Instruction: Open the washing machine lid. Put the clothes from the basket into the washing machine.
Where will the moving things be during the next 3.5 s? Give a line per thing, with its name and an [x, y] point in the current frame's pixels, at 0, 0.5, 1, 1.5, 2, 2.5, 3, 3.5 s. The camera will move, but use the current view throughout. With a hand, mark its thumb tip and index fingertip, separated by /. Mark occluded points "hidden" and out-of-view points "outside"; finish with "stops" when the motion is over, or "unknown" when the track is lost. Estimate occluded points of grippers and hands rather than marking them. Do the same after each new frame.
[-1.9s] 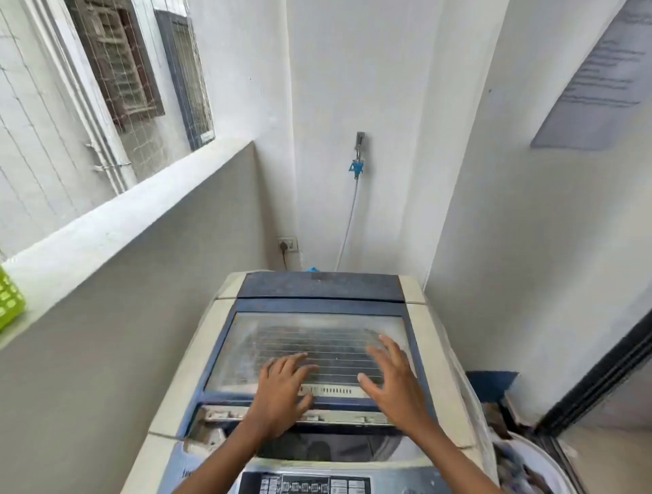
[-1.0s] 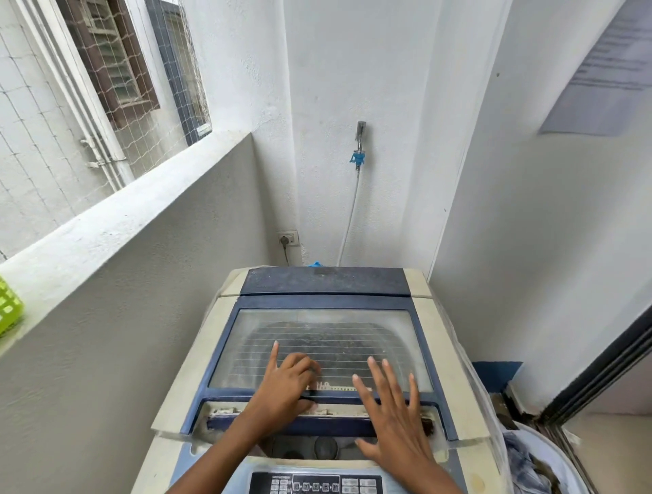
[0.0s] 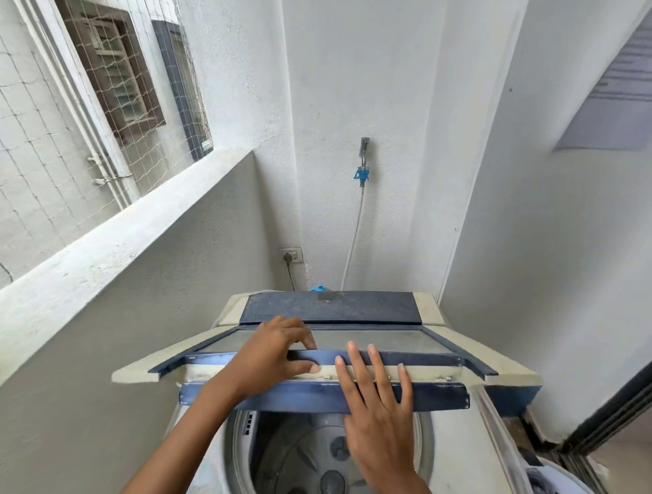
washing machine lid with blue handle: [326, 356] [326, 290] [328, 277] [331, 278] [332, 279] [326, 273] stops
blue plaid shirt: [540, 483] [540, 483] [540, 483] [540, 483] [540, 483] [540, 483] [540, 483] outside
left hand: [318, 363]/[314, 346] [315, 251]/[317, 242] [314, 219]/[318, 218] [325, 230]/[313, 229] [311, 267]/[312, 239] [409, 382]/[426, 382] [593, 462]/[600, 475] outside
right hand: [351, 411]/[342, 356] [334, 268]/[341, 231] [341, 247]/[341, 199] [349, 255]/[337, 206] [425, 335]/[419, 316] outside outside outside

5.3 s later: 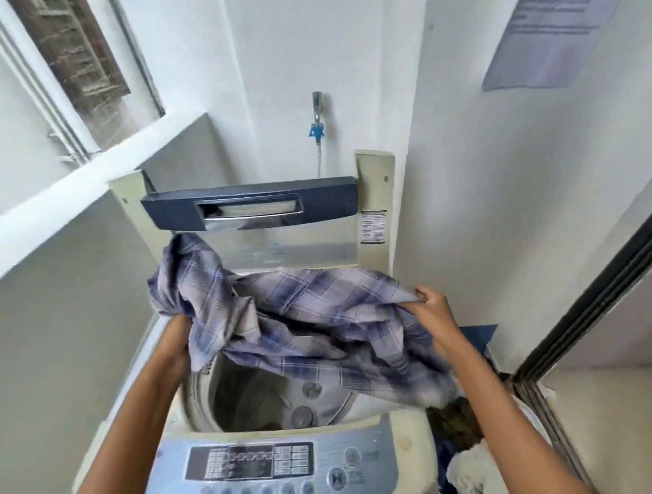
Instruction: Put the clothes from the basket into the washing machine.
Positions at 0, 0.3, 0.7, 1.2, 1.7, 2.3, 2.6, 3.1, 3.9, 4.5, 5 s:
blue plaid shirt: [306, 321] [286, 342] [266, 343] [294, 342] [260, 334] [165, 334] [180, 330] [237, 352] [262, 338] [249, 330] [282, 386]
left hand: [193, 316]/[205, 313] [183, 338]/[185, 336] [175, 328]/[178, 334] [271, 351]/[274, 341] [162, 232]/[171, 236] [121, 194]/[128, 213] [63, 204]/[82, 212] [257, 288]/[255, 243] [185, 290]/[185, 294] [175, 289]/[184, 277] [241, 354]/[238, 320]
right hand: [393, 303]/[397, 301] [361, 282]/[356, 285] [331, 257]/[317, 263] [301, 236]/[284, 238] [330, 278]/[330, 258] [269, 347]/[269, 326] [263, 360]/[259, 362] [235, 256]/[224, 229] [323, 290]/[321, 288] [324, 246]/[325, 251] [317, 354]/[320, 323]

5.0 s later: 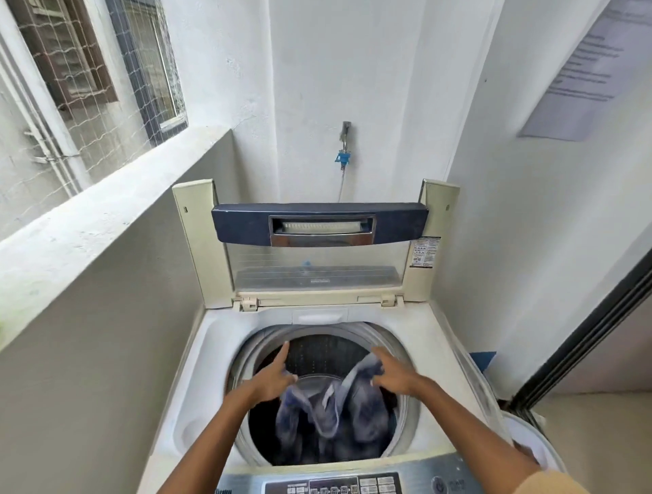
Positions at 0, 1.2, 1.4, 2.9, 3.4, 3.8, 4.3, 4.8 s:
blue plaid shirt: [334, 413] hidden hidden [341, 435] stops
olive brown pants: hidden [511, 437] [500, 439] hidden [331, 370] [345, 363] [341, 370] [320, 389]
left hand: [296, 377]/[286, 341] [516, 472]/[515, 484] [494, 485]/[491, 492] unknown
right hand: [372, 378]/[369, 346] [538, 482]/[533, 484] [519, 456]/[535, 455] unknown

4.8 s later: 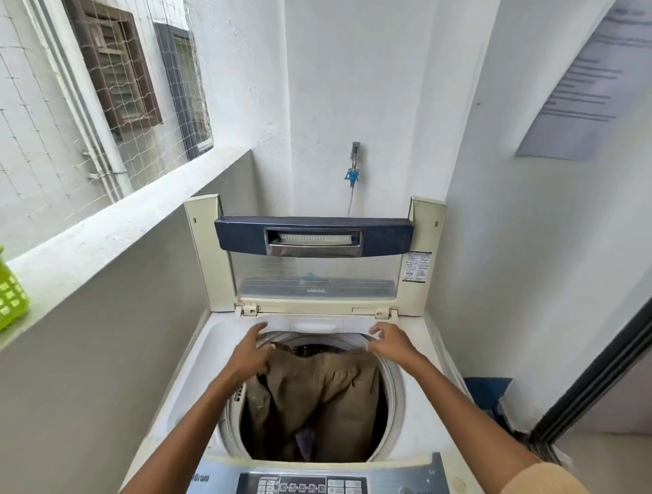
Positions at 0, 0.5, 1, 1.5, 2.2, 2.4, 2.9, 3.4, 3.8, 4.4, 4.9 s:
olive brown pants: [314, 397] [338, 432] stops
white garment: outside outside outside outside [511, 431] [530, 387] [432, 319] [319, 350] [312, 363] [309, 368] [307, 366]
left hand: [272, 348]/[266, 327] [396, 350]/[404, 354] [542, 440]/[540, 445] outside [505, 440]/[499, 394] [508, 370]/[512, 348] [368, 314]/[371, 319] [293, 317]/[295, 311] [308, 317]/[307, 297] [262, 305]/[266, 300] [252, 322]/[258, 332]
right hand: [367, 347]/[368, 337] [477, 380]/[467, 365] outside outside [535, 431]/[529, 421] [556, 387]/[559, 368] [479, 314]/[482, 298] [362, 342]/[352, 327] [324, 331]/[331, 299] [365, 317]/[363, 292] [372, 286]/[371, 291]

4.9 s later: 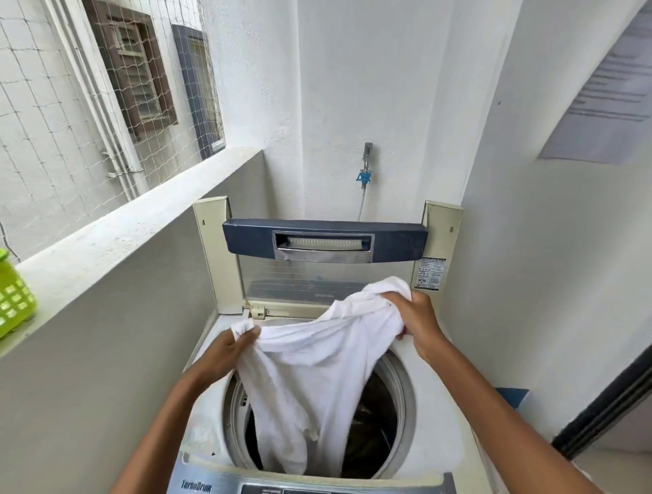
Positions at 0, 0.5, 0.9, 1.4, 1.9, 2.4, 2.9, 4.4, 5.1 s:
white garment: [314, 372] [322, 372] [309, 363] [306, 424] [306, 424] hidden hidden hidden hidden
grey, blue and navy sweater: outside outside outside outside outside outside outside [390, 375] [336, 384]
left hand: [258, 328]/[263, 338] [249, 317]/[257, 310] [238, 287]/[238, 269] [303, 385]/[308, 384] [517, 410]/[518, 411] [498, 482]/outside outside [337, 325]/[333, 316] [333, 377]/[316, 359]
right hand: [382, 294]/[382, 299] [403, 301]/[407, 328] [394, 289]/[382, 293] [407, 370]/[400, 371] [590, 453]/[584, 449] outside outside [491, 347]/[467, 336] [353, 328]/[345, 324]

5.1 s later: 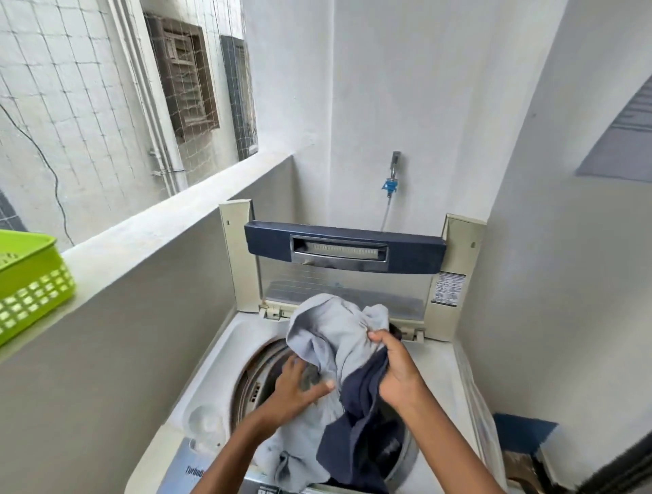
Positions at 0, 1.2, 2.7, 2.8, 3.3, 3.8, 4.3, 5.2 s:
grey, blue and navy sweater: [341, 392] [334, 390] [339, 430] stops
black garment: hidden hidden outside outside outside outside outside [494, 338]
left hand: [337, 384]/[324, 364] [289, 363]/[295, 332] [427, 395]/[443, 397] [486, 408]/[502, 415] outside outside outside [453, 296]/[457, 282]
right hand: [362, 338]/[354, 332] [378, 337]/[390, 329] [502, 409]/[492, 405] [565, 451]/[552, 442] outside outside outside [567, 385]/[568, 360]

